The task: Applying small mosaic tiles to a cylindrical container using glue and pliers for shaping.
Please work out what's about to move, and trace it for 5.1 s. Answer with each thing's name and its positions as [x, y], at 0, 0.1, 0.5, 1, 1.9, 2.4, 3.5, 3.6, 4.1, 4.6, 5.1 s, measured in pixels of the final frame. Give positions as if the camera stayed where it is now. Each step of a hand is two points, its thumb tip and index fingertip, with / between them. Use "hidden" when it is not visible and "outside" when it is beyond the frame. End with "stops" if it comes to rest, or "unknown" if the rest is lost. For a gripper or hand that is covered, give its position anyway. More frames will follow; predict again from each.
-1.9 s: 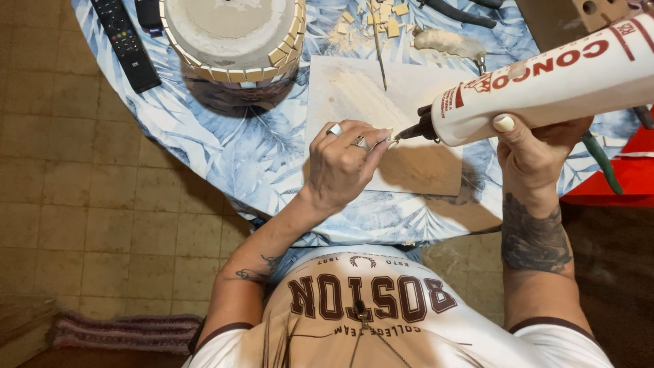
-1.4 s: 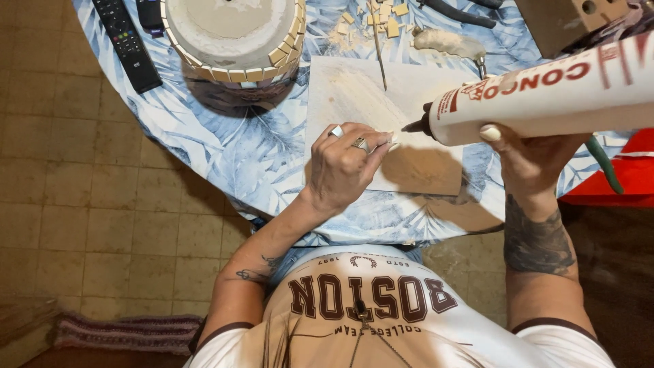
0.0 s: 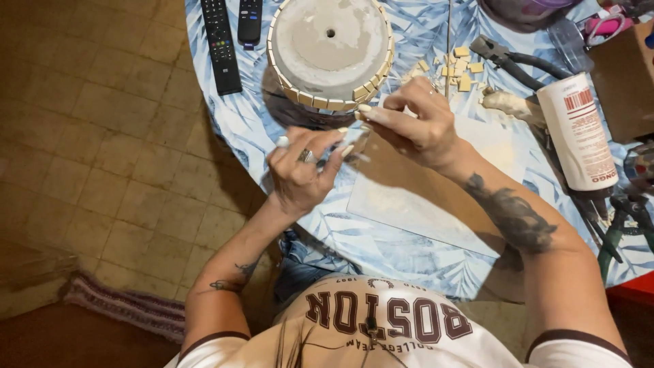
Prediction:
small cream mosaic tile: [360, 116] [354, 108] [346, 100] [344, 99] [347, 96] stops
left hand: [343, 147]/[341, 135] [340, 139]/[335, 122] [330, 116]/[306, 89] [335, 105]/[311, 75] [338, 102]/[320, 87] [338, 126]/[347, 94] [339, 127]/[343, 94] [339, 126]/[343, 94] [333, 123]/[346, 93] [329, 127]/[326, 89] [329, 128]/[326, 90]
right hand: [370, 116]/[368, 116] [362, 110]/[362, 109] [355, 101]/[352, 93] [354, 100]/[350, 91] [358, 130]/[351, 105] [357, 133]/[351, 104] [354, 132]/[352, 105] [355, 133]/[351, 106] [355, 136]/[354, 109] [349, 137]/[351, 106] [350, 134]/[350, 104]

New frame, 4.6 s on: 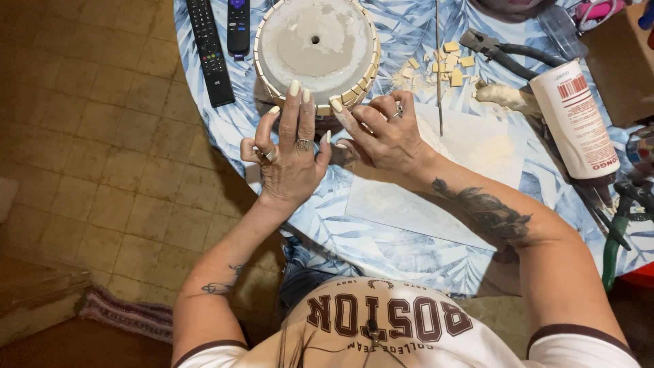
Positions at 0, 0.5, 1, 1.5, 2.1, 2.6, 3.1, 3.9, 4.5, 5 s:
long thin wooden stick: [438, 59] [438, 59] [438, 59] [438, 59] [438, 59] [438, 59] [438, 59] [419, 44] [433, 28] [462, 19]
left hand: [319, 132]/[310, 95] [319, 133]/[310, 97] [321, 143]/[323, 108] [319, 150]/[342, 121] [325, 145]/[323, 110] [323, 148]/[336, 109] [324, 145]/[339, 108] [321, 140]/[339, 103] [322, 138]/[336, 105] [318, 143]/[332, 105]
right hand: [338, 141]/[338, 111] [339, 138]/[336, 108] [342, 140]/[340, 109] [403, 125]/[403, 97] [416, 125]/[416, 103] [406, 133]/[406, 111] [410, 133]/[410, 112] [445, 99]/[451, 109] [378, 67]/[368, 69] [361, 72]/[355, 71]

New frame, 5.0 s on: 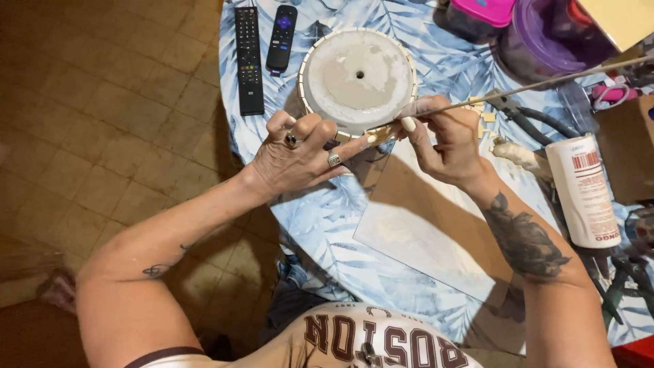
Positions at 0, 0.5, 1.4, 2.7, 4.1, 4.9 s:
long thin wooden stick: [516, 90] [514, 113] [517, 130] [510, 86] [518, 87] [515, 95]
right hand: [408, 116]/[401, 114] [398, 124]/[395, 123] [402, 124]/[396, 127] [419, 112]/[412, 112] [447, 118]/[438, 124] [417, 119]/[409, 117]

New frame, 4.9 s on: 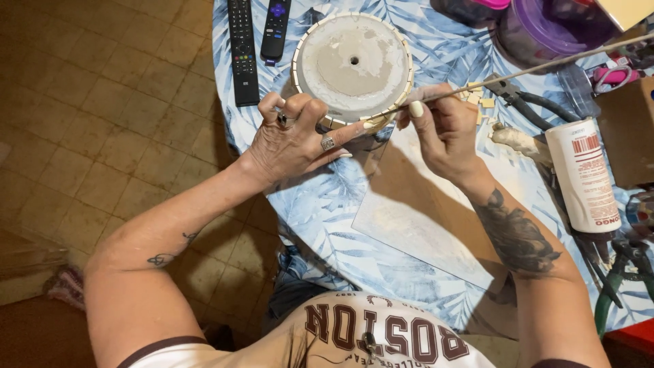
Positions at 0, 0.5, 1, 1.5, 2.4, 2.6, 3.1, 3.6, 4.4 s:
long thin wooden stick: [511, 76] [504, 91] [506, 95] [508, 98] [472, 43] [454, 50] [453, 51] [449, 48] [446, 51]
left hand: [349, 153]/[367, 125] [348, 153]/[366, 124] [347, 153]/[366, 126] [349, 153]/[368, 127] [346, 141]/[366, 121] stops
right hand: [412, 104]/[404, 103] [401, 107]/[397, 107] [399, 112]/[397, 110] [394, 111]/[393, 112] [453, 74]/[436, 79] [446, 74]/[424, 85] [406, 82]/[404, 92] [405, 79]/[404, 88] [397, 81]/[396, 90]

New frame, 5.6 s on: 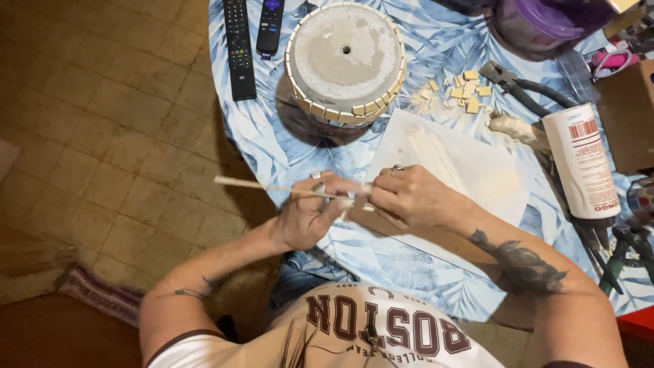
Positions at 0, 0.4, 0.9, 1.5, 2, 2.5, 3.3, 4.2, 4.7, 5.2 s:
long thin wooden stick: [291, 190] [307, 195] [303, 197] [304, 197] [303, 196] [303, 195] [302, 194] [308, 211] hidden hidden
left hand: [350, 207]/[367, 191] [335, 192]/[354, 196] [332, 191]/[352, 196] [332, 189]/[351, 194] [331, 188]/[351, 193] [331, 188]/[349, 192] [330, 186]/[348, 190] [352, 201]/[371, 203] [420, 216]/[424, 194] [431, 222]/[441, 210]
right hand: [373, 205]/[381, 204] [373, 169]/[388, 152] [367, 160]/[380, 143] [365, 150]/[380, 142] [365, 146]/[381, 141] [364, 146]/[380, 143] [363, 146]/[379, 144] [379, 214]/[387, 195] [506, 143]/[509, 143] [469, 99]/[476, 89]

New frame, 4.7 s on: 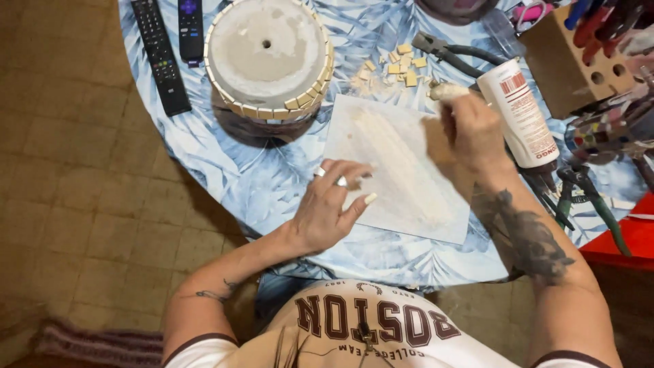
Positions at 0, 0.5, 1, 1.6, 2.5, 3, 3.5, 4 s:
left hand: [370, 197]/[370, 175] [382, 201]/[388, 188] [365, 201]/[370, 187] [380, 200]/[381, 188] [374, 197]/[375, 184] [367, 194]/[368, 181] stops
right hand: [443, 109]/[446, 108] [402, 71]/[406, 61] [407, 50]/[413, 47] [414, 74]/[411, 72] [443, 77]/[442, 69] [434, 77]/[433, 65] [427, 74]/[430, 69] [428, 82]/[425, 80]

